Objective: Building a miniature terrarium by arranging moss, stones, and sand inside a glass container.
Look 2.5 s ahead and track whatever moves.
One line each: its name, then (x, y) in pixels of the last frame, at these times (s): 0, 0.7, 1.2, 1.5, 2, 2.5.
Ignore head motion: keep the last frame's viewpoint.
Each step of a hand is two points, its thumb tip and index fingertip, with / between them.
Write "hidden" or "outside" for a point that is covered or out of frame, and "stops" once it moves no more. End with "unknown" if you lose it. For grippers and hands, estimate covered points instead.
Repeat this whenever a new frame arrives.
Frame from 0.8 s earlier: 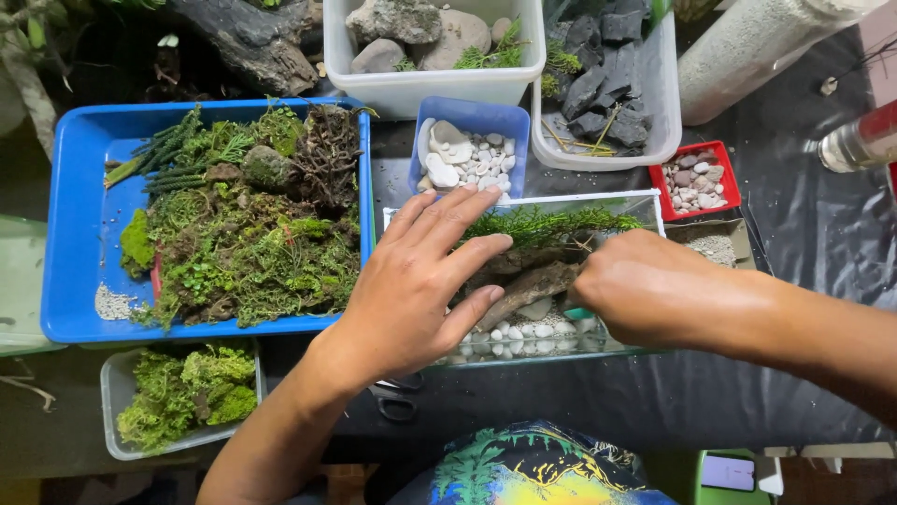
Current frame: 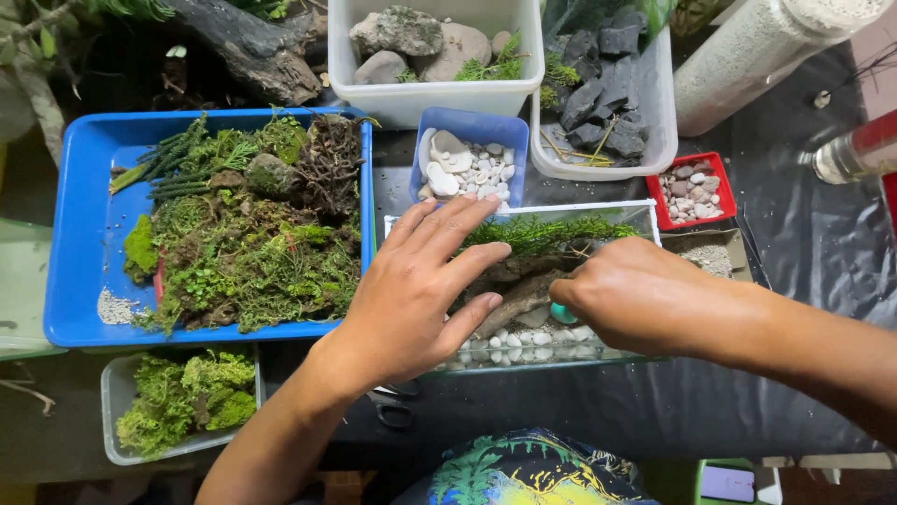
teal plastic spoon: (562, 311) (568, 313) (670, 274) (724, 244) (693, 268) (680, 270)
right hand: (604, 300)/(595, 304) (589, 293)/(585, 302) (703, 293)/(691, 259) (754, 252)/(750, 246) (730, 274)/(739, 284) (700, 279)/(698, 278)

